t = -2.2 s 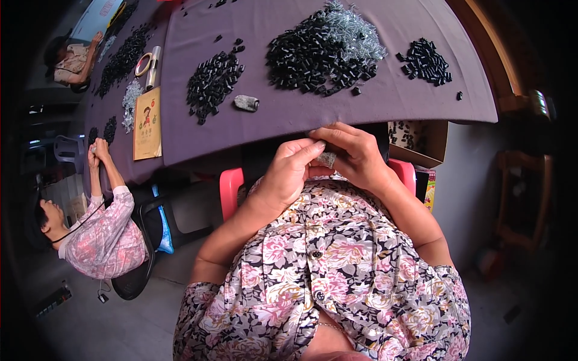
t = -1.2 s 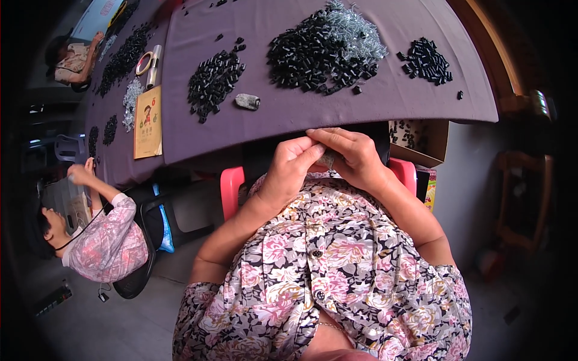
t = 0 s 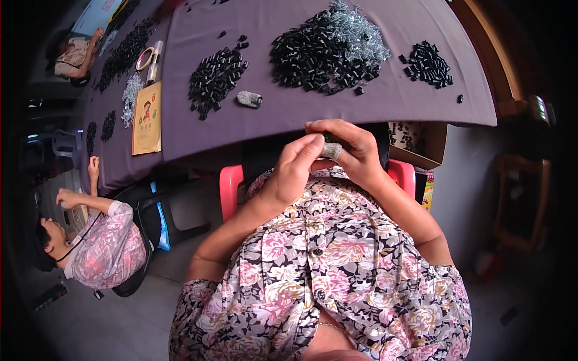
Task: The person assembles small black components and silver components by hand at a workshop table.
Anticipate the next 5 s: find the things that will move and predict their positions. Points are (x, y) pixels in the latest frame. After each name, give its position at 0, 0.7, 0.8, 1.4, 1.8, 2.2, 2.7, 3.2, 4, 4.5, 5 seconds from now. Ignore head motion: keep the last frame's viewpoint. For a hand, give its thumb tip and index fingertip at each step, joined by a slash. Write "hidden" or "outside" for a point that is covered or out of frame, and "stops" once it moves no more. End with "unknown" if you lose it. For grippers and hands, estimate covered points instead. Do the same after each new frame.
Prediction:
small black cylindrical component: (326, 138) (329, 142) (329, 141) (329, 135) (328, 131) (401, 97) hidden hidden hidden hidden hidden
left hand: (319, 139)/(335, 143) (322, 144)/(332, 147) (325, 145)/(334, 145) (327, 139)/(335, 138) (318, 133)/(336, 134) (320, 110)/(325, 100) (309, 113)/(314, 105) (308, 118)/(314, 110) (344, 116)/(345, 102) (380, 120)/(388, 100) (383, 106)/(391, 89)
right hand: (324, 149)/(316, 127) (333, 155)/(318, 128) (333, 156)/(319, 127) (331, 148)/(324, 123) (340, 144)/(327, 124) (395, 100)/(397, 81) (408, 77)/(406, 53) (423, 60)/(423, 49) (439, 79)/(430, 55) (436, 69)/(432, 49) (429, 85)/(421, 54)

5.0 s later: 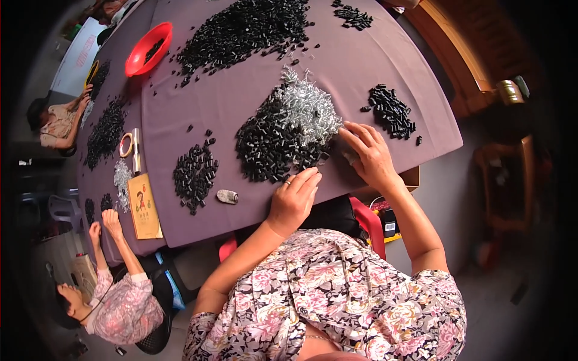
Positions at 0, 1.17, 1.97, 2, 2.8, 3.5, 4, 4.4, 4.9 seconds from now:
small black plastic sleeve: hidden (301, 191) (293, 209) (295, 208) (296, 206) (301, 214) (276, 182) (264, 161) (266, 194)
left hand: (314, 189)/(319, 176) (298, 195)/(301, 180) (290, 210)/(293, 204) (290, 211)/(294, 205) (291, 210)/(293, 202) (300, 218)/(302, 212) (274, 186)/(274, 180) (262, 164)/(261, 158) (263, 199)/(266, 189)
right hand: (353, 157)/(344, 135) (366, 138)/(355, 121) (366, 149)/(364, 142) (366, 158)/(363, 150) (313, 212)/(307, 206) (314, 220)/(307, 214) (295, 173)/(279, 157) (279, 146)/(266, 134) (297, 187)/(285, 177)

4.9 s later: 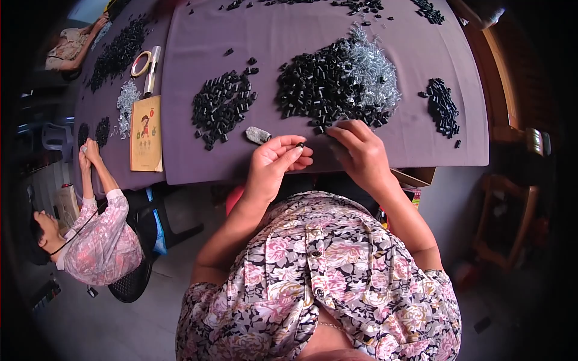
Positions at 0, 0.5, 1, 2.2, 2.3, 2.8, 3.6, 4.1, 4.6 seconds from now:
small black plastic sleeve: (301, 145) (294, 144) (295, 144) (298, 147) (300, 147) (316, 161) (314, 163) (316, 161) (321, 162)
small black plastic cap: hidden hidden hidden hidden (314, 136) (321, 157) (317, 161) (319, 159) (323, 160)
left hand: (297, 150)/(302, 141) (290, 148)/(295, 140) (290, 149)/(295, 140) (294, 152)/(298, 144) (296, 152)/(300, 144) (311, 165)/(315, 157) (311, 168)/(311, 159) (314, 167)/(314, 159) (318, 166)/(319, 159)
right hand: (338, 144)/(331, 130) (319, 148)/(309, 128) (332, 149)/(323, 120) (322, 124)/(312, 113) (327, 143)/(313, 129) (328, 161)/(323, 153) (331, 170)/(317, 160) (328, 167)/(320, 156) (331, 165)/(326, 159)

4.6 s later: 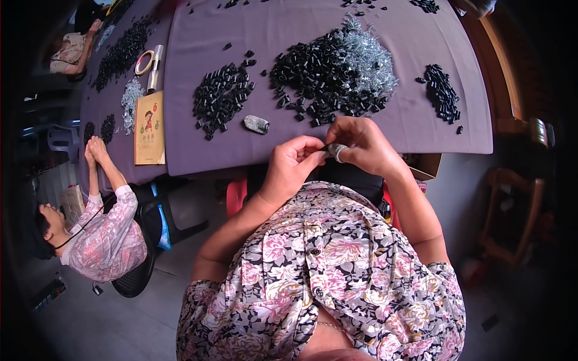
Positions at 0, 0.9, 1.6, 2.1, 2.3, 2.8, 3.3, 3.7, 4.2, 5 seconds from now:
left hand: (323, 154)/(324, 146) (312, 142)/(320, 143) (319, 152)/(330, 156) (316, 151)/(328, 152) (319, 150)/(330, 153) (324, 150)/(335, 156) (323, 144)/(335, 150) (324, 149)/(334, 156) (325, 151)/(332, 160) (326, 155)/(335, 159)
right hand: (336, 152)/(330, 146) (317, 155)/(312, 125) (327, 167)/(315, 142) (323, 165)/(315, 138) (326, 165)/(316, 139) (332, 166)/(319, 138) (325, 161)/(315, 128) (338, 156)/(328, 141) (337, 160)/(328, 145) (337, 159)/(331, 150)

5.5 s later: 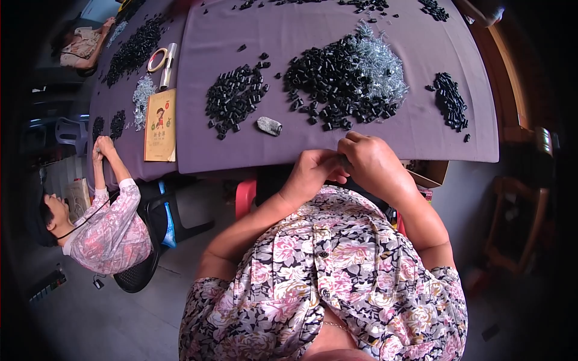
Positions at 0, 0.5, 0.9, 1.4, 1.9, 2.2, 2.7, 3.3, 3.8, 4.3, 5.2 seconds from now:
small black plastic sleeve: hidden (332, 145) hidden hidden hidden hidden hidden hidden (336, 166) hidden hidden
left hand: (338, 157)/(346, 165) (326, 146)/(339, 148) (333, 149)/(343, 155) (337, 151)/(346, 162) (338, 153)/(347, 165) (339, 156)/(347, 164) (334, 151)/(342, 158) (338, 154)/(342, 163) (336, 172)/(339, 173) (336, 174)/(338, 173) (330, 157)/(340, 161)
right hand: (349, 161)/(346, 154) (335, 165)/(330, 135) (337, 165)/(332, 142) (338, 168)/(335, 146) (340, 169)/(335, 145) (340, 171)/(333, 146) (337, 165)/(331, 138) (342, 165)/(336, 142) (345, 173)/(331, 154) (346, 175)/(336, 163) (346, 164)/(333, 150)

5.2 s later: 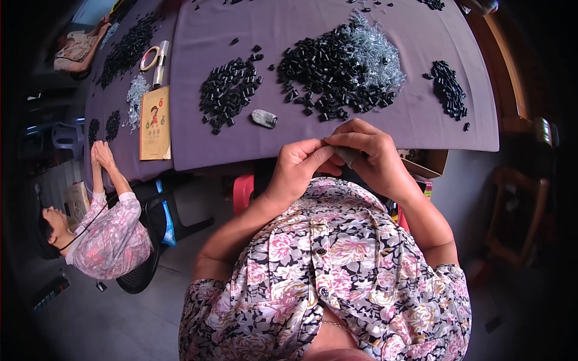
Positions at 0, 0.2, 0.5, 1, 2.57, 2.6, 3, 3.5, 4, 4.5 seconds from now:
right hand: (345, 155)/(331, 141) (343, 161)/(329, 133) (328, 163)/(323, 135) (336, 169)/(321, 142) (337, 161)/(327, 135) (338, 161)/(327, 135) (337, 160)/(325, 133) (333, 163)/(325, 135) (331, 169)/(324, 142) (337, 164)/(331, 141)

